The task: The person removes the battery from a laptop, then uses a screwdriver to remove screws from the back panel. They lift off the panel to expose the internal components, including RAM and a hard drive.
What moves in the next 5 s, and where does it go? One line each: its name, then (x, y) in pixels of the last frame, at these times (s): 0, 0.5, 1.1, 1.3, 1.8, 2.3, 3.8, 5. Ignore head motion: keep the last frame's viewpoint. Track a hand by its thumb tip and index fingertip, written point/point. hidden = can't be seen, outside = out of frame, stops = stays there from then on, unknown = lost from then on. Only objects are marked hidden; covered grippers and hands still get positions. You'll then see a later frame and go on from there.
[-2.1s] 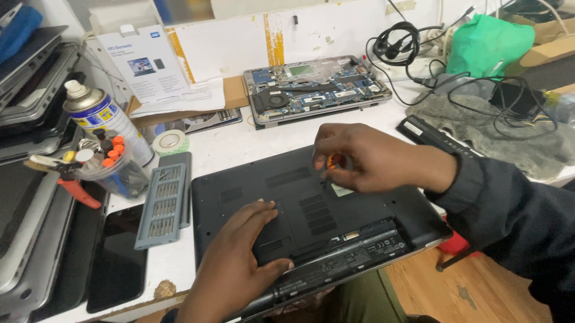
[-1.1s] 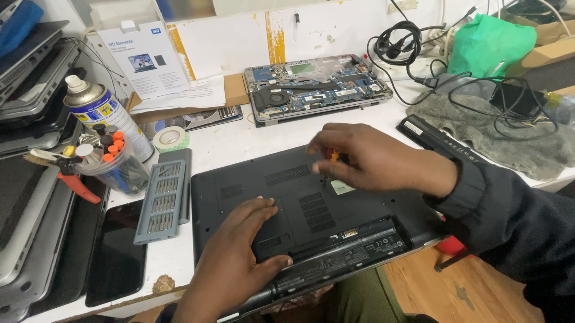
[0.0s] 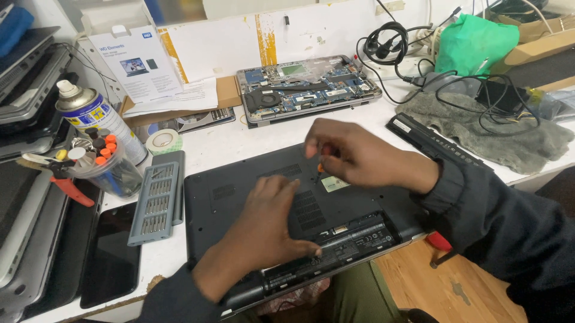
orange-handled screwdriver: (323, 161) (358, 153) (362, 162) (369, 157) (416, 204) (408, 197) (394, 167) (380, 181)
left hand: (321, 253)/(299, 179) (337, 235)/(308, 179) (337, 237)/(311, 185) (336, 238)/(315, 184) (334, 237)/(322, 180) (335, 240)/(321, 170) (338, 237)/(324, 162) (349, 225)/(342, 194)
right hand: (326, 154)/(315, 155) (362, 143)/(360, 132) (363, 150)/(357, 134) (364, 142)/(358, 127) (376, 200)/(364, 188) (367, 217)/(357, 188) (379, 158)/(377, 154) (395, 178)/(367, 173)

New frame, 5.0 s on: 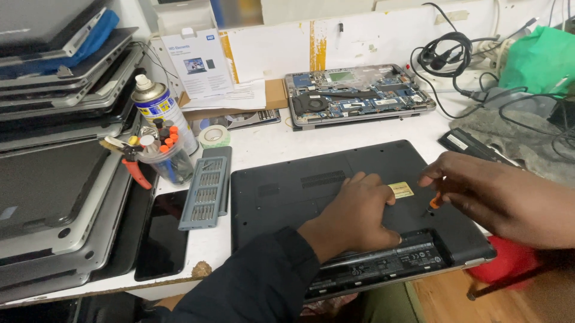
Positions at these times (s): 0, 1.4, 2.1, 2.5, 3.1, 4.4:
orange-handled screwdriver: (437, 199) (446, 202) (454, 200) (452, 196) (443, 204) (486, 237)
left hand: (396, 241)/(389, 208) (405, 243)/(384, 208) (415, 231)/(406, 204) (412, 229)/(404, 195) (417, 227)/(405, 198) (420, 225)/(412, 197)
right hand: (455, 198)/(423, 189) (446, 198)/(432, 199) (456, 199)/(434, 196) (451, 197)/(439, 188) (445, 204)/(442, 202) (426, 234)/(418, 207)

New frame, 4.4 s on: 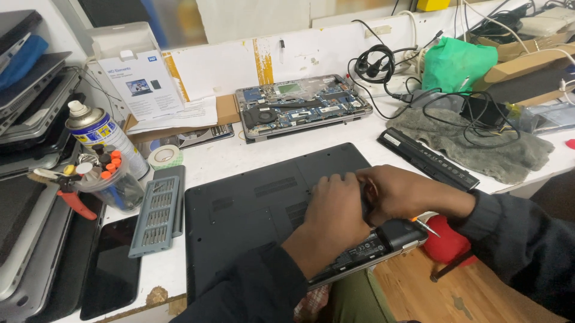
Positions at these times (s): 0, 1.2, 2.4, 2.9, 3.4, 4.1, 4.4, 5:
orange-handled screwdriver: (411, 218) (434, 221) (456, 182) (476, 193) (472, 198) (422, 175) (398, 173) (362, 174)
black vented laptop access panel: (332, 208) (336, 218) (417, 132) (403, 134) stops
long black laptop battery: (427, 159) (427, 159) (427, 159) (424, 152) (445, 149) stops
left hand: (361, 216)/(351, 192) (311, 262)/(294, 188) (282, 268)/(268, 210) (281, 276)/(272, 215) (283, 281)/(274, 221) (276, 269)/(266, 223) (275, 268)/(265, 225) (282, 212)/(282, 186)
right hand: (365, 223)/(357, 200) (389, 229)/(373, 199) (435, 153)/(440, 146) (438, 169)/(449, 143) (439, 162)/(453, 150) (399, 146)/(395, 143) (386, 144)/(378, 143) (367, 174)/(363, 151)

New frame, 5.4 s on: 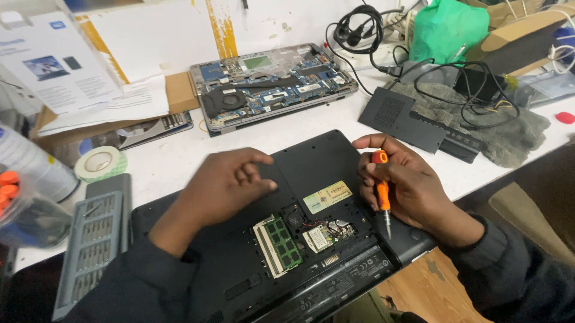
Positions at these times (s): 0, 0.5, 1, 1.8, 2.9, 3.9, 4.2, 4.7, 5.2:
orange-handled screwdriver: (383, 190) (368, 189) hidden hidden (385, 236) (408, 251) (385, 246) (396, 227) (390, 219)
left hand: (269, 185)/(270, 164) (258, 184)/(258, 163) (257, 187)/(257, 164) (257, 195)/(258, 170) stops
right hand: (370, 168)/(354, 144) (345, 202)/(341, 196) (335, 241)/(326, 232) (330, 236)/(329, 231) (330, 225)/(332, 233) (333, 234)/(333, 239) (334, 233)/(335, 241) (340, 193)/(339, 201) (337, 221)/(328, 227)

